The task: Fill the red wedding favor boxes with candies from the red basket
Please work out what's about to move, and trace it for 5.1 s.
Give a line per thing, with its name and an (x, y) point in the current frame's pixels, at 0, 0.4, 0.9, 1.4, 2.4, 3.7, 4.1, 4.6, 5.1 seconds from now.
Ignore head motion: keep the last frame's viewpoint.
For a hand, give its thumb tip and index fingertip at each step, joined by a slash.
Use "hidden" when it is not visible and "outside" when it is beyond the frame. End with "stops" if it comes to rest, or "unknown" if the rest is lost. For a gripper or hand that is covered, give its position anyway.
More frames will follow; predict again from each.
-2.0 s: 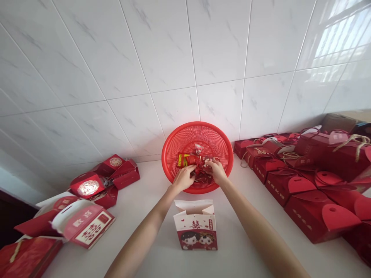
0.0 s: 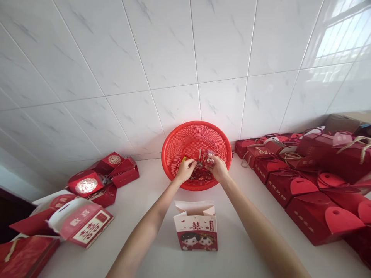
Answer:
red plastic basket: (197, 155) (197, 155) (196, 158) (195, 160) (195, 161) (199, 156) (199, 163) (196, 166) (196, 166)
bunch of dark red candy packets: (208, 159) (208, 159) (214, 156) (216, 156) (202, 160) (193, 165) (201, 155) (205, 151) (211, 147)
left hand: (196, 162)/(197, 166) (188, 160)/(190, 157) (200, 181)/(202, 175) (197, 169)/(196, 177) (195, 160)/(193, 169) (185, 162)/(187, 155) (191, 156)/(193, 153) (189, 155)/(186, 163) (185, 212)/(191, 212)
right hand: (207, 154)/(211, 158) (206, 154)/(208, 156) (212, 150)/(214, 153) (213, 150)/(216, 154) (201, 154)/(205, 158) (196, 159)/(195, 161) (205, 149)/(207, 154) (208, 147)/(209, 150) (216, 143)/(218, 146)

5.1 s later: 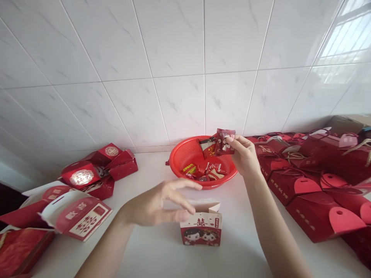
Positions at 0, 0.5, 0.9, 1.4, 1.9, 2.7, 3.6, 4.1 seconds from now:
favor box with cartoon couple: (201, 226) (191, 196) (191, 201) (190, 200) (192, 202) (191, 202) (194, 201) (194, 203)
bunch of dark red candy packets: (220, 143) (216, 155) (195, 179) (195, 175) (198, 173) (189, 182) (197, 175) (192, 180)
left hand: (192, 209)/(198, 210) (186, 190)/(191, 185) (187, 196)/(193, 177) (185, 186)/(188, 179) (186, 192)/(191, 178) stops
right hand: (227, 138)/(228, 142) (221, 155)/(223, 157) (197, 182)/(203, 181) (193, 180)/(199, 184) (191, 178)/(199, 184) (191, 185)/(202, 189) (188, 175)/(196, 181) (189, 181)/(196, 185)

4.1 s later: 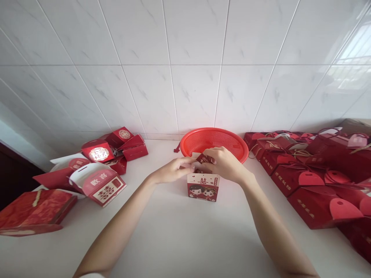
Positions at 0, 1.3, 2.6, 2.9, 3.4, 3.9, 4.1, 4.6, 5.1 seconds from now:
favor box with cartoon couple: (203, 183) (208, 182) (218, 192) (217, 193) (213, 186) (222, 199) (227, 194) (228, 186) (224, 181)
left hand: (197, 170)/(202, 161) (202, 169)/(203, 151) (217, 179)/(214, 167) (218, 180)/(214, 170) (215, 178)/(210, 162) (216, 188)/(215, 166) (218, 188)/(218, 164) (216, 186)/(219, 164) (214, 169)/(210, 162)
right hand: (201, 162)/(207, 166) (221, 173)/(220, 164) (222, 176)/(222, 174) (222, 176)/(227, 182) (219, 187)/(219, 175) (233, 184)/(228, 177) (238, 185)/(232, 179) (234, 181)/(231, 177) (235, 171)/(230, 169)

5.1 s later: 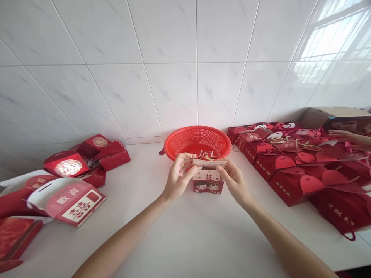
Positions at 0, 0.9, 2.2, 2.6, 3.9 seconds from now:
favor box with cartoon couple: (209, 177) (206, 192) (205, 187) (206, 185) (356, 209)
left hand: (198, 166)/(194, 160) (202, 173)/(202, 169) (200, 172)/(200, 174) (201, 184)/(202, 173) (202, 183)/(202, 190)
right hand: (218, 165)/(213, 164) (213, 173)/(211, 172) (214, 173)/(215, 180) (216, 172)/(219, 180) outside

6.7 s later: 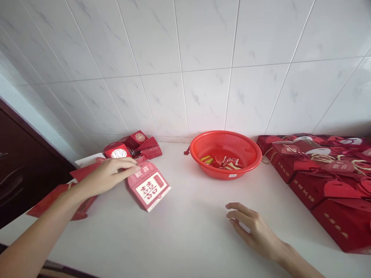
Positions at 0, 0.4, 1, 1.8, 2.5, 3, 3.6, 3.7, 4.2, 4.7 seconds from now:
favor box with double-happiness panel: (148, 185) (206, 192) (225, 199) (220, 206) (221, 200) (224, 196) (216, 198) stops
left hand: (145, 168)/(130, 177) (206, 195)/(206, 198) (224, 203)/(223, 197) (225, 231)/(218, 193) (228, 221)/(214, 196) (236, 216)/(224, 204) (218, 166)/(212, 169) (216, 165)/(210, 169) (214, 165)/(211, 169) (214, 173)/(219, 167)
right hand: (235, 217)/(228, 222) (241, 208)/(235, 192) (248, 200)/(247, 200) (234, 216)/(233, 191) (231, 207)/(227, 184) (240, 194)/(237, 176) (244, 157)/(243, 160) (242, 156)/(240, 158) (237, 161)/(234, 161) (232, 169)/(230, 163)

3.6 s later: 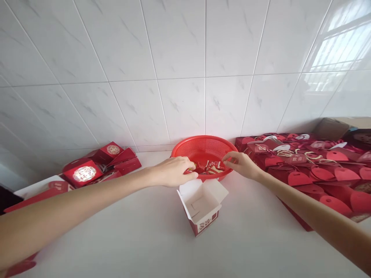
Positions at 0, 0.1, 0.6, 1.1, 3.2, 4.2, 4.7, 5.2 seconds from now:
bunch of red and white wrapped candies: (213, 167) (213, 167) (212, 165) (211, 167) (217, 160) (214, 157) (215, 158) (219, 160)
left hand: (199, 174)/(194, 177) (198, 174)/(192, 178) (196, 172)/(194, 177) (198, 180)/(203, 173) (203, 174)/(206, 171) (213, 176)/(215, 173) unknown
right hand: (224, 162)/(223, 164) (222, 160)/(220, 163) (218, 165)/(215, 166) (215, 174)/(213, 167) (214, 152)/(213, 151) (214, 152)/(213, 152) (214, 152)/(213, 151) (215, 150)/(215, 149)

